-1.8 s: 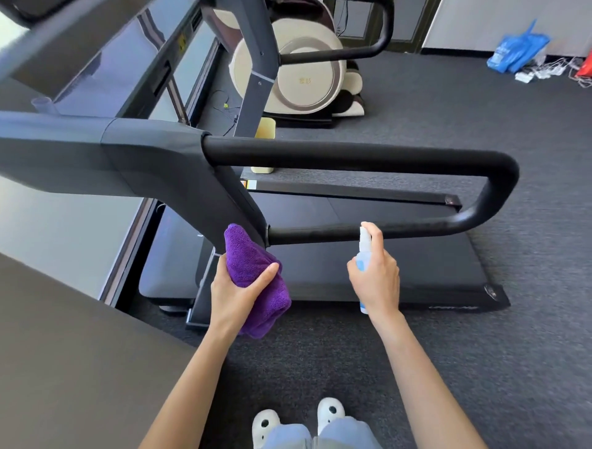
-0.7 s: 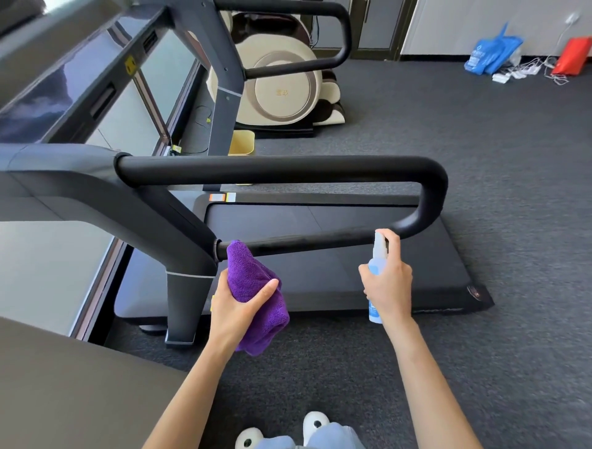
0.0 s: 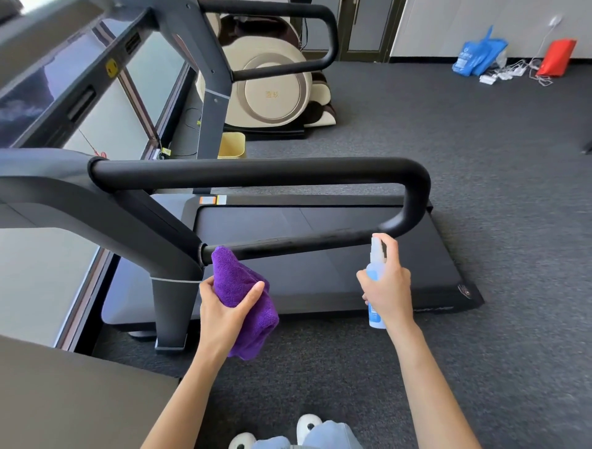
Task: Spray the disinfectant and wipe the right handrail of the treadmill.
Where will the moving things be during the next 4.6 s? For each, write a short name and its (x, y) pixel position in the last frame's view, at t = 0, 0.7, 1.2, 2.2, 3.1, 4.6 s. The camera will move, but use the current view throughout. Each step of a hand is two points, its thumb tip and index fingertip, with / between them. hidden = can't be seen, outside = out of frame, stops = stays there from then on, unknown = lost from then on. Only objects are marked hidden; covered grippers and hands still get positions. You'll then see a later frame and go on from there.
purple microfiber cloth: (243, 298) (233, 251) (239, 254) (234, 255) (266, 249) (362, 235)
small spray bottle with blue label: (376, 280) (368, 291) (347, 287) (352, 268) (362, 285) (401, 288)
left hand: (263, 286)/(225, 273) (275, 266)/(250, 226) (266, 242)/(251, 230) (249, 229)/(237, 238) (288, 222)/(277, 234) (385, 228)/(366, 214)
right hand: (364, 272)/(371, 238) (357, 283)/(360, 247) (334, 280)/(335, 246) (338, 262)/(338, 225) (350, 276)/(354, 241) (387, 280)/(396, 245)

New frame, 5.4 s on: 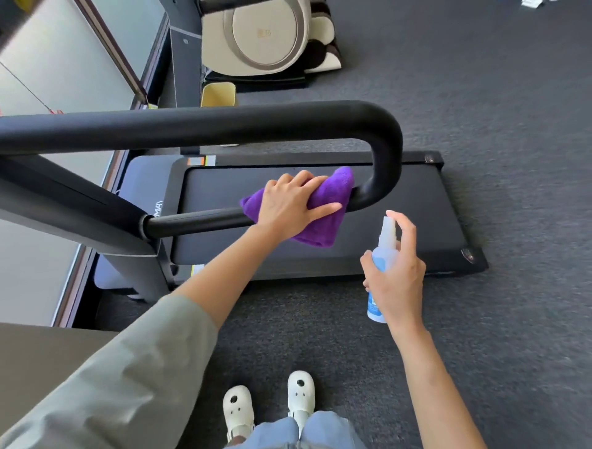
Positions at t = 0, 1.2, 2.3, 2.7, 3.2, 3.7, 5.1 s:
purple microfiber cloth: (310, 206) (265, 211) (256, 216) (211, 223) (207, 230) (205, 226) (232, 220)
small spray bottle with blue label: (382, 267) (363, 256) (306, 253) (305, 273) (311, 249) (300, 240) (346, 244)
left hand: (339, 204)/(325, 177) (294, 214)/(273, 186) (279, 227)/(257, 193) (230, 219)/(209, 223) (172, 217)/(167, 235) (177, 206)/(186, 222) (199, 198)/(204, 230)
right hand: (369, 254)/(384, 215) (351, 245)/(361, 206) (292, 243)/(292, 200) (292, 265)/(290, 223) (295, 246)/(281, 206) (286, 237)/(273, 198) (326, 245)/(318, 206)

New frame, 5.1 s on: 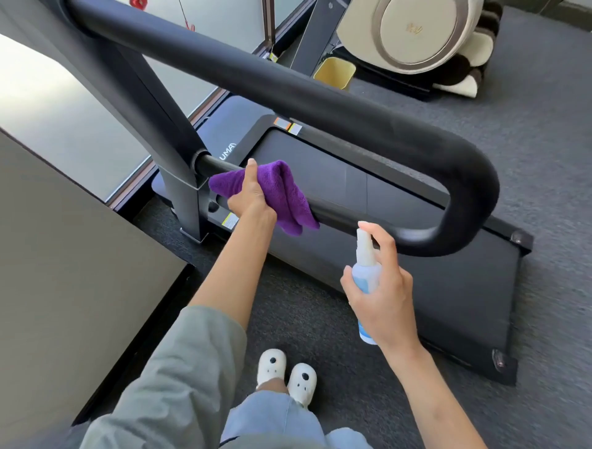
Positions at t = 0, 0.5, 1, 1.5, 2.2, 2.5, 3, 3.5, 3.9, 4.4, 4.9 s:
purple microfiber cloth: (275, 194) (293, 202) (363, 233) (387, 247) (340, 228) (304, 211) (323, 222) (289, 209) (261, 197) (293, 206) (298, 201)
small spray bottle with blue label: (365, 282) (370, 296) (479, 307) (519, 276) (453, 213) (381, 197) (408, 149) (443, 150) (442, 149) (439, 155) (461, 172)
left hand: (255, 159)/(246, 189) (289, 169)/(282, 189) (368, 201)/(355, 212) (374, 210)/(377, 218) (330, 190)/(320, 202) (290, 171)/(280, 194) (312, 185)/(306, 199) (278, 170)/(274, 193) (251, 160)/(233, 187) (272, 177)/(252, 199) (300, 166)/(252, 199)
right hand: (346, 270)/(359, 229) (348, 286)/(354, 247) (444, 307)/(456, 266) (477, 273)/(503, 230) (419, 222)/(434, 180) (365, 200)/(368, 197) (390, 161)/(385, 127) (409, 151)/(429, 98) (407, 149)/(424, 96) (403, 166)/(424, 109) (425, 170)/(449, 119)

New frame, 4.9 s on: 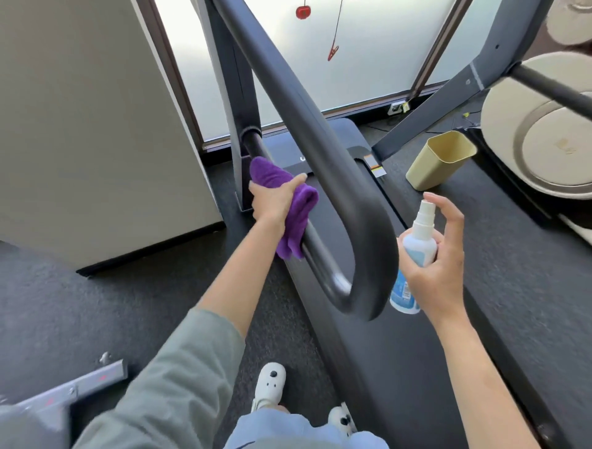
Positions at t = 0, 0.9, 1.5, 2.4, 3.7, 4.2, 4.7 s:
purple microfiber cloth: (290, 206) (380, 309) (381, 273) (310, 266) (334, 203) (317, 181) (308, 173)
small spray bottle with blue label: (416, 258) (510, 344) (502, 322) (452, 300) (483, 278) (449, 226) (414, 170)
left hand: (302, 175)/(262, 182) (387, 287)/(337, 273) (429, 253)/(326, 227) (322, 232)/(309, 239) (375, 123)/(308, 153) (351, 112)/(295, 127) (354, 97)/(296, 126)
right hand: (392, 239)/(425, 199) (463, 315)/(519, 287) (454, 293)/(516, 262) (416, 280)/(450, 247) (446, 256)/(493, 212) (412, 205)/(459, 151) (381, 156)/(410, 98)

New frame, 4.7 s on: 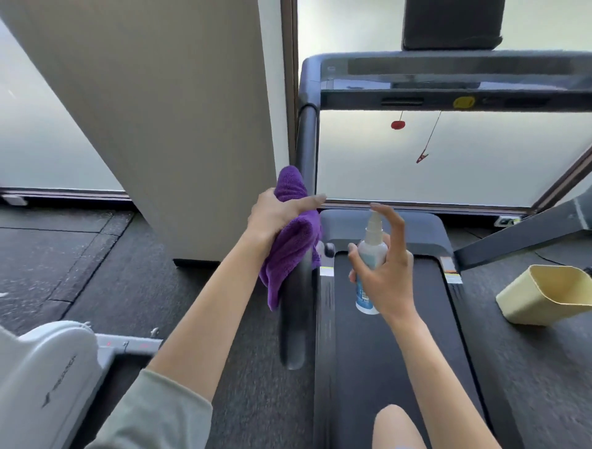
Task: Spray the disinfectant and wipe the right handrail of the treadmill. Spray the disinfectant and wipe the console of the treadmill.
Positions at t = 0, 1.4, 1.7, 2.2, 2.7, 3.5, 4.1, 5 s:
purple microfiber cloth: (291, 236) (304, 160) (306, 137) (308, 105) (312, 101) (311, 103) (308, 108) (306, 89)
small spray bottle with blue label: (371, 262) (365, 88) (355, 75) (361, 55) (354, 57) (361, 39) (385, 54) (339, 63)
left hand: (329, 196)/(302, 204) (321, 121)/(280, 137) (317, 100)/(284, 121) (303, 72)/(288, 97) (318, 75)/(281, 92) (317, 80)/(281, 94) (313, 87)/(284, 97) (305, 71)/(284, 80)
right hand: (352, 243)/(372, 208) (348, 99)/(344, 55) (340, 85)/(335, 47) (348, 64)/(340, 34) (343, 60)/(331, 43) (355, 45)/(345, 18) (379, 65)/(371, 36) (334, 65)/(323, 46)

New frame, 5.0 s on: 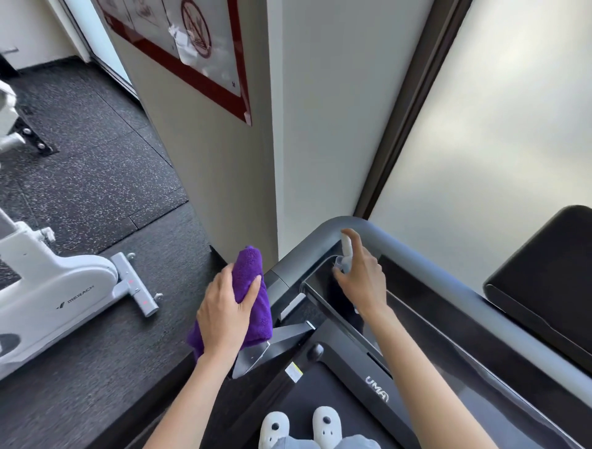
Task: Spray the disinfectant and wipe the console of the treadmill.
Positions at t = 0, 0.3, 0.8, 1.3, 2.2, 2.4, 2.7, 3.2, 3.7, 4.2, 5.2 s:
purple microfiber cloth: (242, 304) (250, 312) (266, 292) (295, 264) (331, 234) (338, 236) (316, 250) (323, 243) (339, 275) (337, 291) (340, 281)
small spray bottle with blue label: (347, 266) (349, 263) (370, 273) (374, 281) (427, 294) (433, 297) (427, 295) (449, 310) (436, 303) (450, 308) (430, 317)
clear plastic bottle cap: (339, 263) (344, 264) (354, 266) (361, 276) (409, 283) (416, 286) (408, 282) (427, 295) (416, 291) (429, 294) (413, 302)
left hand: (258, 280)/(236, 270) (279, 289)/(253, 267) (289, 279)/(267, 249) (322, 246)/(303, 224) (367, 218)/(351, 208) (379, 228)/(365, 214) (343, 248)/(336, 224) (355, 236)/(343, 226) (372, 278)/(374, 260) (372, 291)/(364, 281) (371, 267)/(356, 252)
right hand: (340, 264)/(344, 230) (347, 262)/(347, 228) (348, 267)/(362, 228) (357, 279)/(369, 240) (406, 280)/(435, 246) (411, 285)/(441, 251) (405, 280)/(437, 248) (422, 294)/(458, 261) (410, 289)/(443, 257) (423, 292)/(459, 258) (406, 302)/(439, 268)

